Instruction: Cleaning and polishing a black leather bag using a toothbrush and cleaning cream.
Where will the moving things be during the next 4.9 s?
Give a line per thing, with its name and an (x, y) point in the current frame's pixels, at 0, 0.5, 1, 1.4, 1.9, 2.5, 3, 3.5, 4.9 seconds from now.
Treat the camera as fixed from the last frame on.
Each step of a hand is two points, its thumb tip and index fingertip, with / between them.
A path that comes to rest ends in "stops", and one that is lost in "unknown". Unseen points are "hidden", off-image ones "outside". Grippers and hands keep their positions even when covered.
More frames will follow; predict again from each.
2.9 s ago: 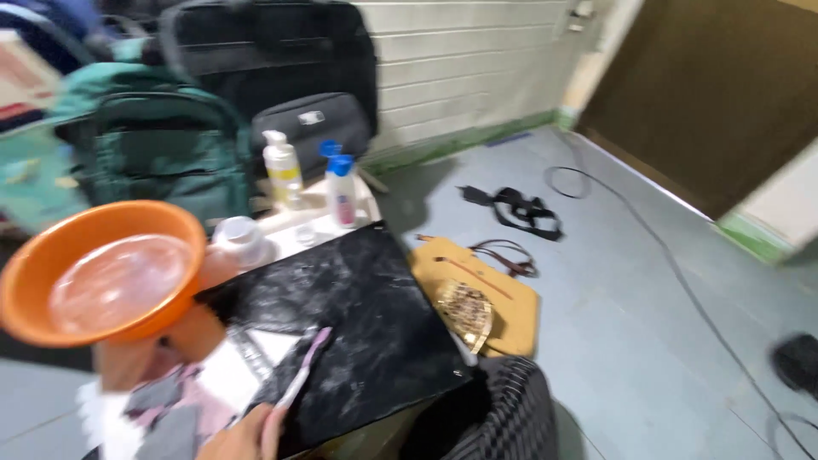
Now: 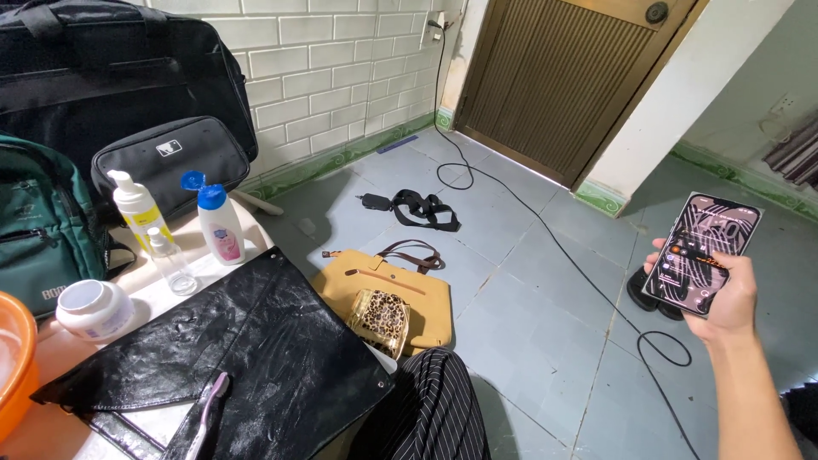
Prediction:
pink and white toothbrush: hidden hidden (212, 437) (196, 447) (310, 441) (317, 355) (305, 328) (290, 350) (182, 404)
smartphone: (702, 254) (762, 282) hidden hidden hidden hidden hidden hidden hidden
glossy black leather bag: (249, 371) (249, 371) (249, 371) (249, 371) (249, 371) (249, 371) (246, 391) (254, 389) (271, 383)
right hand: (720, 256)/(683, 226) outside/(773, 241) (312, 333)/(304, 311) (500, 409)/(487, 388) (524, 434)/(509, 412) (348, 381)/(338, 353) (336, 344)/(322, 324) (318, 358)/(311, 345) (226, 404)/(207, 400)

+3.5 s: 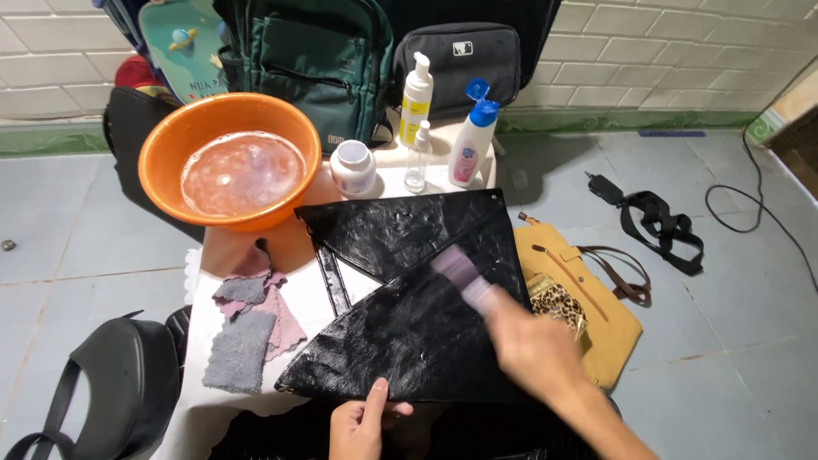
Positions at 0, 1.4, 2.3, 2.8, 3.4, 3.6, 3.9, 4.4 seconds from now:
pink and white toothbrush: (476, 290) (376, 274) (402, 280) (404, 258) (496, 239) (491, 247) (483, 262) (510, 286)
left hand: (380, 384)/(399, 421) (395, 394)/(405, 405) (383, 388)/(400, 416) (377, 389)/(392, 415) (371, 392)/(385, 416) (378, 396)/(384, 409) (390, 397)/(387, 404) (392, 393)/(391, 401)
right hand: (497, 315)/(495, 298) (406, 298)/(391, 282) (431, 303)/(410, 286) (429, 279)/(415, 266) (500, 279)/(499, 267) (511, 269)/(510, 265) (498, 303)/(495, 279) (519, 332)/(515, 304)

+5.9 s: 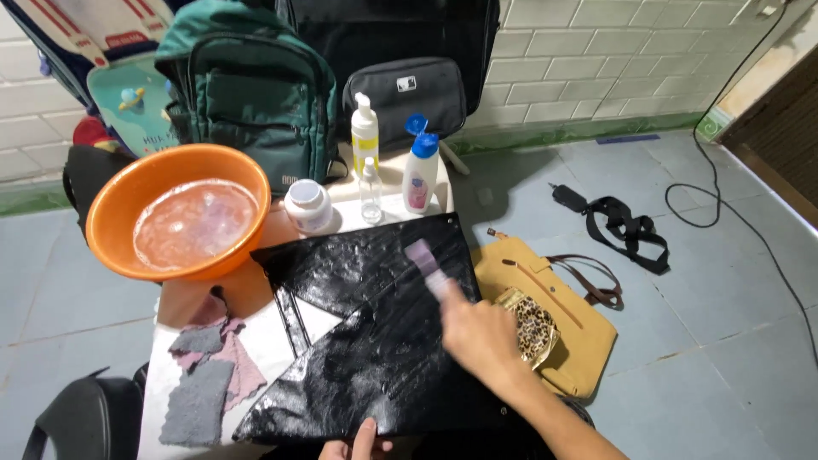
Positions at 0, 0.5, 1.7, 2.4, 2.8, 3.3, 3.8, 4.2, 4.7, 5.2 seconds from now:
pink and white toothbrush: (436, 280) (413, 288) (321, 419) (329, 435) (381, 374) (371, 432) (363, 440) (428, 379) (382, 449) (452, 353)
glossy black leather bag: (381, 327) (389, 321) (393, 314) stops
left hand: (366, 426)/(368, 429) (374, 422)/(375, 436) (271, 417)/(308, 418) (285, 429)/(335, 421) (283, 430)/(323, 442) (319, 429)/(361, 434) (328, 423)/(382, 426) (338, 419)/(392, 422) (350, 410)/(402, 405) (357, 423)/(392, 435)
right hand: (453, 302)/(459, 293) (432, 313)/(438, 293) (359, 459)/(342, 409) outside/(348, 427) (405, 420)/(396, 375) outside/(376, 431) outside/(378, 442) (448, 425)/(439, 374) outside/(404, 456) (468, 391)/(463, 348)

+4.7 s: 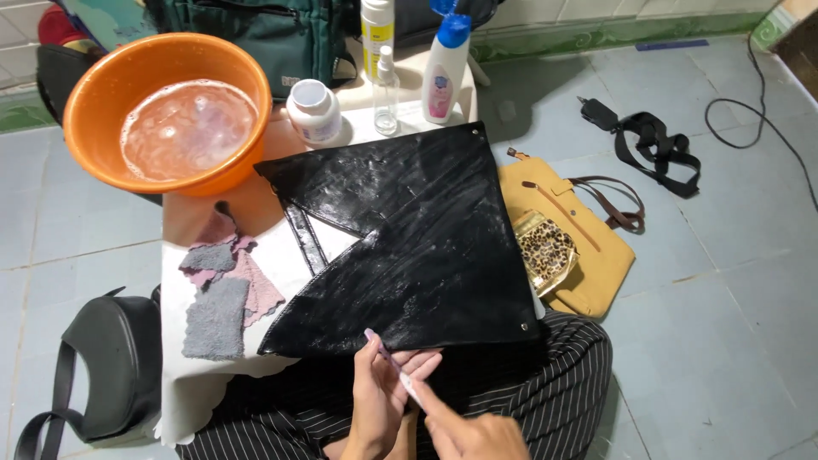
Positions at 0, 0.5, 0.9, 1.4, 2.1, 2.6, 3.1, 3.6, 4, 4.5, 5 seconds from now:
pink and white toothbrush: (401, 374) (477, 284) (423, 364) (470, 336) (400, 373) (439, 367) (480, 334) (492, 240) (466, 229) (438, 191) (431, 183)
left hand: (369, 337)/(421, 334) (375, 349)/(411, 362) (388, 356)/(410, 361) (401, 340)/(441, 347) (371, 338)/(419, 351) (398, 338)/(446, 327) (410, 330)/(454, 320) (428, 343)/(462, 353) (431, 341)/(462, 361) (424, 342)/(454, 357) (434, 344)/(462, 356)
right hand: (440, 425)/(423, 381) (492, 322)/(489, 280) (462, 405)/(437, 357) (482, 384)/(480, 338) (419, 401)/(404, 375) (462, 419)/(453, 366) (492, 385)/(497, 342) (509, 277)/(501, 234) (485, 259)/(471, 230) (454, 221)/(433, 167) (448, 214)/(445, 196)

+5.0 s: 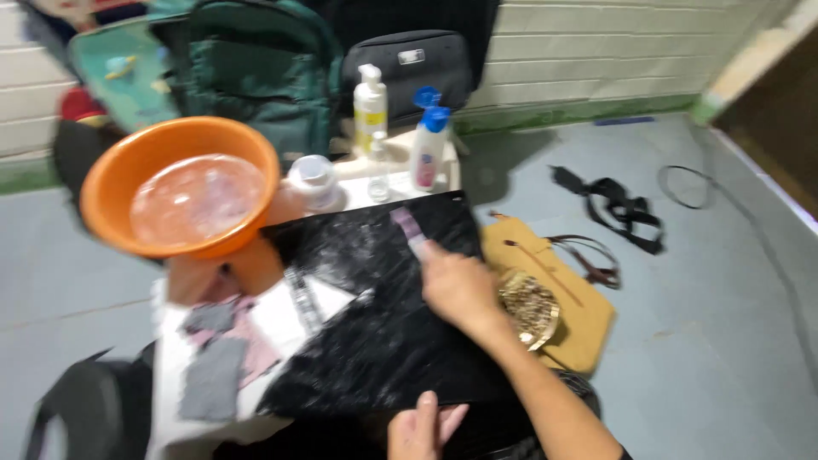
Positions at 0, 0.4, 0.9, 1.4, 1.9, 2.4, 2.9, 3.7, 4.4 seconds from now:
pink and white toothbrush: (417, 241) (383, 248) (330, 266) (428, 309) (459, 332) (469, 361) (469, 401) (517, 398) (524, 395)
left hand: (425, 400)/(454, 411) (428, 393)/(437, 419) (426, 399)/(439, 410) (424, 399)/(449, 402) (414, 397)/(443, 400) (417, 403)/(435, 402) (421, 381)/(460, 369) (459, 365)/(498, 345) (465, 366)/(504, 359)
right hand: (433, 270)/(429, 253) (403, 280)/(394, 256) (356, 297)/(343, 274) (460, 349)/(438, 315) (485, 368)/(464, 330) (500, 402)/(478, 355) (482, 442)/(487, 425) (545, 456)/(532, 408) (541, 440)/(537, 397)

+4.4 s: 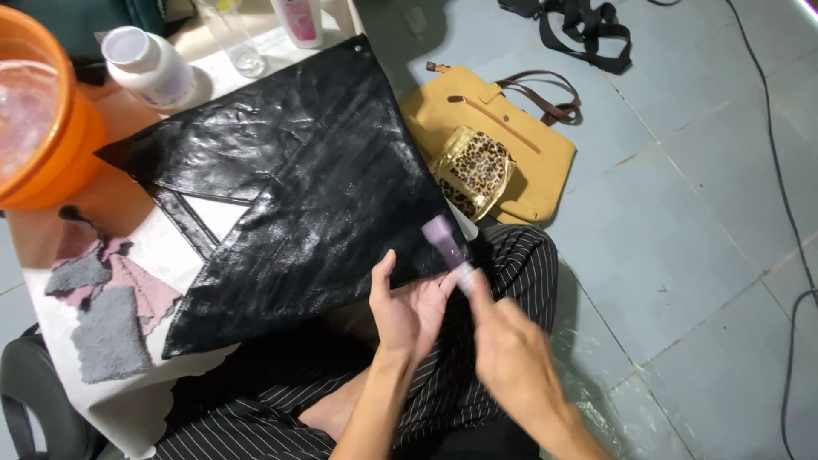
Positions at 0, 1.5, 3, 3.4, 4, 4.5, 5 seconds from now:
pink and white toothbrush: (461, 271) (416, 316) (419, 308) (470, 286) (444, 305) (470, 277) (468, 268)
left hand: (391, 255)/(438, 238) (386, 253)/(433, 227) (376, 269)/(390, 280) (370, 263)/(425, 246) (383, 258)/(435, 248) (386, 259)/(436, 241) (390, 258)/(427, 225)
right hand: (481, 312)/(476, 271) (445, 358)/(422, 309) (453, 347)/(427, 297) (487, 332)/(482, 285) (469, 348)/(455, 297) (493, 323)/(486, 280) (491, 313)/(482, 272)

